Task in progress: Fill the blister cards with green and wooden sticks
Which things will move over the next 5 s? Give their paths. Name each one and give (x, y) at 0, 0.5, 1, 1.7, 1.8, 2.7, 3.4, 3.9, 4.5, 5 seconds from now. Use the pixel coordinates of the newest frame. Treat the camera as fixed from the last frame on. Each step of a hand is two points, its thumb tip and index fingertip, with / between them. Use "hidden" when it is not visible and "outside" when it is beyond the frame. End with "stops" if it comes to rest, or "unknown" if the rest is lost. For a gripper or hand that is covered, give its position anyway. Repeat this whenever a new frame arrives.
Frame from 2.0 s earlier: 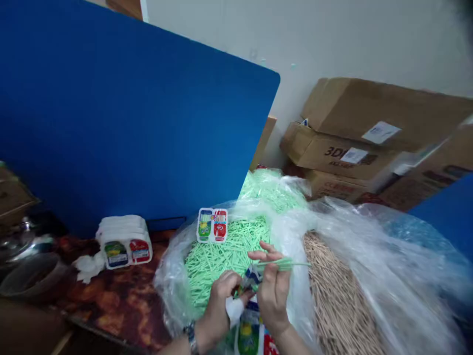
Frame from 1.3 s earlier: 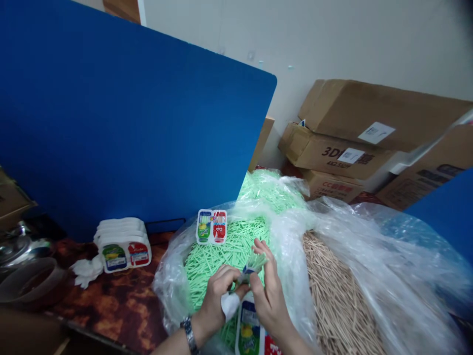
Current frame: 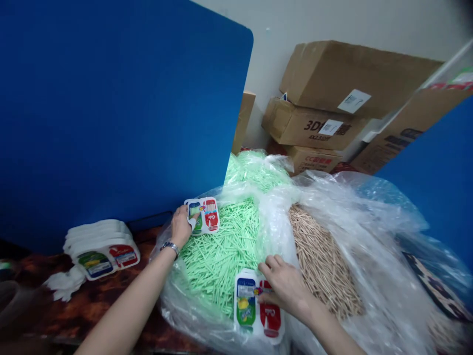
green and red printed blister card: (259, 306) (261, 275) (256, 275) (262, 273) (262, 274) hidden (275, 275) (264, 279) (274, 284) (274, 283)
left hand: (200, 214)/(194, 209) (232, 262)/(221, 238) (258, 276)/(255, 275) (272, 285)/(263, 280) (272, 285)/(263, 281) unknown
right hand: (262, 297)/(264, 276) (269, 263)/(270, 268) (256, 261)/(260, 266) (318, 265)/(320, 268) (313, 265)/(317, 268) (334, 245)/(324, 246) (333, 242)/(325, 242) (319, 246)/(315, 249) (342, 240)/(328, 239) (333, 252)/(324, 251)

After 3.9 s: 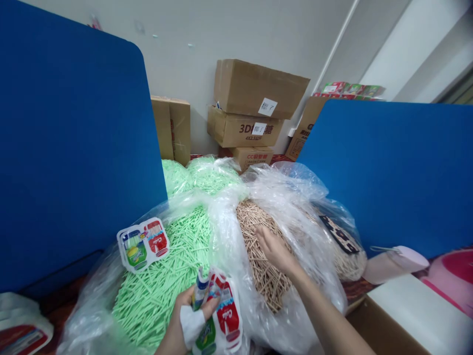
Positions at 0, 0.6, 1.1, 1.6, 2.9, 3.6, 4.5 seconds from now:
green and red printed blister card: (205, 293) (212, 295) (213, 293) (212, 289) (194, 314) (197, 303) (191, 295)
bunch of wooden sticks: (263, 242) (262, 247) (248, 251) (236, 260) hidden hidden hidden
left hand: (218, 297)/(213, 299) (226, 298)/(221, 300) (224, 300)/(217, 302) (219, 294)/(216, 299) (186, 337)/(173, 345) (190, 326)/(179, 332) (191, 310)/(173, 320)
right hand: (255, 238)/(254, 241) (265, 228)/(258, 230) (248, 245)/(240, 247) (236, 258)/(225, 262) (197, 242)/(194, 240) (187, 244)/(191, 242) (190, 230)/(196, 232)

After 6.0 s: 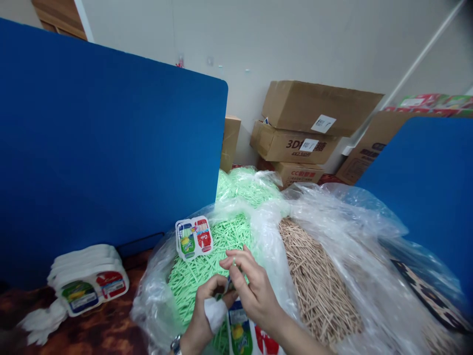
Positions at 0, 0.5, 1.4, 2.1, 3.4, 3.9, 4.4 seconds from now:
green and red printed blister card: (231, 285) (227, 285) (212, 268) (195, 237) stops
green and red printed blister card: (251, 332) (251, 332) (251, 332) (257, 316) hidden (244, 298) (245, 300)
left hand: (236, 291)/(229, 296) (229, 296)/(227, 297) (207, 266)/(206, 258) (190, 233)/(175, 223) unknown
right hand: (231, 269)/(223, 271) (228, 269)/(219, 267) (224, 254)/(219, 253) (270, 299)/(267, 294) (312, 261)/(303, 254) (312, 294)/(320, 296) (318, 294)/(317, 291)

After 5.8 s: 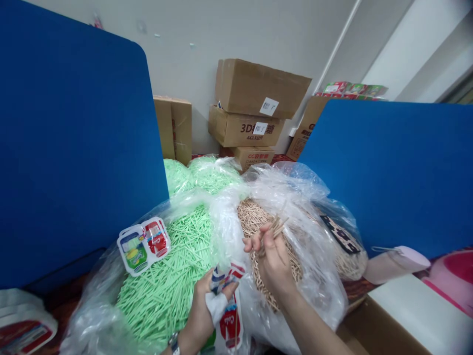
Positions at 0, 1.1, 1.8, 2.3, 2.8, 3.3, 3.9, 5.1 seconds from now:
green and red printed blister card: (225, 281) (223, 271) (246, 250) (240, 249) (218, 272) (227, 278) (225, 275) (190, 304)
bunch of wooden sticks: (272, 233) (243, 250) (261, 237) hidden hidden hidden hidden hidden
left hand: (236, 281)/(236, 282) (230, 271)/(225, 282) (256, 256)/(255, 258) (249, 255)/(247, 254) (228, 276)/(227, 274) (237, 283)/(234, 284) (234, 279)/(235, 279) (191, 314)/(181, 332)
right hand: (269, 232)/(262, 231) (241, 250)/(232, 250) (263, 235)/(261, 218) (268, 247)/(266, 226) (233, 341)/(236, 342) (265, 246)/(273, 237) (255, 249)/(259, 242) (193, 300)/(205, 309)

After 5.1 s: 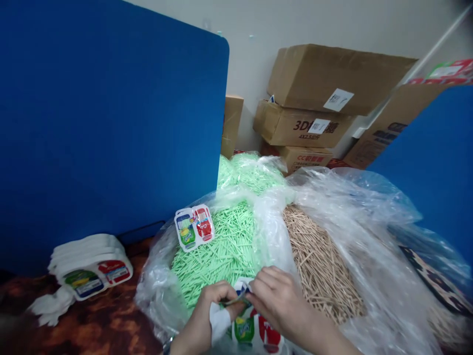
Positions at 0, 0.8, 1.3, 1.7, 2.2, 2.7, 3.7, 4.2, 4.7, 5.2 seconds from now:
green and red printed blister card: (242, 294) (249, 300) (249, 294) (248, 287) (245, 272) (242, 258) (237, 251) (235, 256) (192, 234) (194, 229)
green and red printed blister card: (256, 325) (256, 325) (256, 325) (256, 325) (256, 325) (256, 325) (256, 325) (256, 325) (256, 325) (257, 306)
bunch of green sticks: hidden hidden hidden (248, 235) (254, 225) (279, 219) hidden hidden hidden hidden
left hand: (242, 303)/(232, 316) (242, 315)/(228, 322) (239, 308)/(225, 316) (239, 303)/(223, 310) (235, 287)/(224, 294) (240, 270)/(231, 277) (239, 257)/(239, 258) (229, 261)/(222, 250) (194, 226)/(195, 225) (191, 220)/(178, 210)
right hand: (251, 293)/(260, 305) (238, 260)/(238, 250) (236, 247)/(236, 249) (247, 222)/(243, 226) (254, 213)/(250, 216) (272, 219)/(266, 216) (256, 240)/(250, 216) (246, 233)/(243, 239) (251, 284)/(247, 276) (269, 277)/(264, 275)

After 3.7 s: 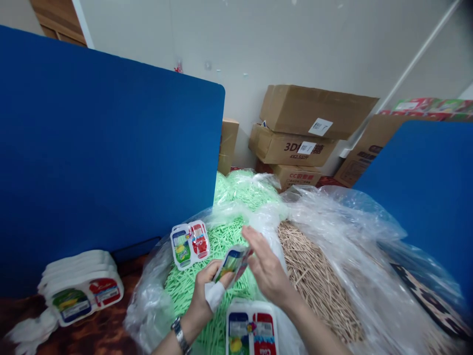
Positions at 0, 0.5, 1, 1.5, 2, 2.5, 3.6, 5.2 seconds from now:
green and red printed blister card: (232, 267) (230, 272) (188, 250) (190, 245) stops
green and red printed blister card: (251, 332) (251, 332) (251, 332) (250, 329) (245, 315) (266, 305) (277, 313) (273, 305)
left hand: (233, 273)/(233, 273) (224, 276)/(217, 265) (190, 241)/(191, 240) (187, 236)/(175, 226) (245, 309)/(220, 268) (256, 312)/(249, 306) (279, 328)/(267, 325) (274, 318)/(265, 319)
right hand: (248, 254)/(243, 230) (239, 247)/(237, 254) (246, 303)/(241, 295) (264, 297)/(259, 294) (250, 272)/(248, 278) (264, 281)/(260, 281) (303, 283)/(289, 270) (307, 277)/(311, 282)

